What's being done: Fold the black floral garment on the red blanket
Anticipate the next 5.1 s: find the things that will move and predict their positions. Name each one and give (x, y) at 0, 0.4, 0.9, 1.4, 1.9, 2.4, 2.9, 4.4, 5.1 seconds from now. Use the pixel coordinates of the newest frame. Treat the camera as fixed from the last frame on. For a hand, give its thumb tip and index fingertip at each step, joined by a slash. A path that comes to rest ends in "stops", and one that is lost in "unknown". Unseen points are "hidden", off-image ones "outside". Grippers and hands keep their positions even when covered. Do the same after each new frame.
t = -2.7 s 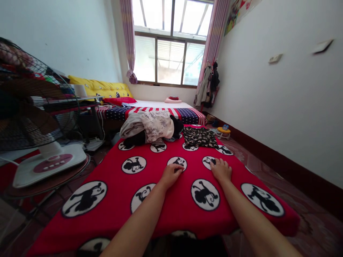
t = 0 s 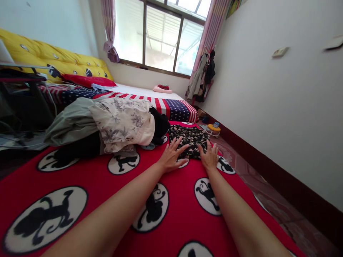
white floral garment: (124, 124) (124, 124) (124, 124) (124, 124) (124, 124) (128, 122) (131, 127) (141, 213) (157, 209)
left hand: (187, 159)/(188, 145) (181, 141)/(174, 131) (184, 143)/(179, 136) (180, 145)/(174, 138) (171, 167)/(167, 156) (122, 142)/(130, 125) (153, 162)/(158, 160) outside (120, 200)/(125, 184)
right hand: (200, 146)/(208, 141) (200, 142)/(212, 138) (197, 142)/(202, 140) (204, 145)/(214, 146) (201, 162)/(212, 163) (180, 169)/(189, 163) (181, 170)/(189, 164) (168, 189)/(172, 171) (182, 182)/(200, 169)

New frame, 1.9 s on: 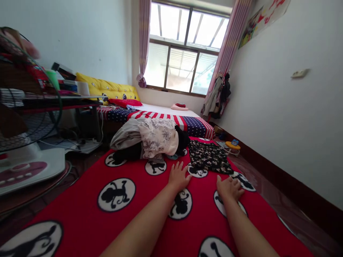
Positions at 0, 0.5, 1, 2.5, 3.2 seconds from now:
white floral garment: (159, 138) (161, 136) (167, 140) (175, 202) (184, 206)
left hand: (192, 175)/(188, 166) (157, 151)/(162, 139) (182, 166)/(185, 166) outside (161, 189)/(163, 180)
right hand: (219, 175)/(231, 178) (200, 179)/(208, 175) (201, 179)/(208, 176) (193, 190)/(195, 176) (203, 188)/(219, 180)

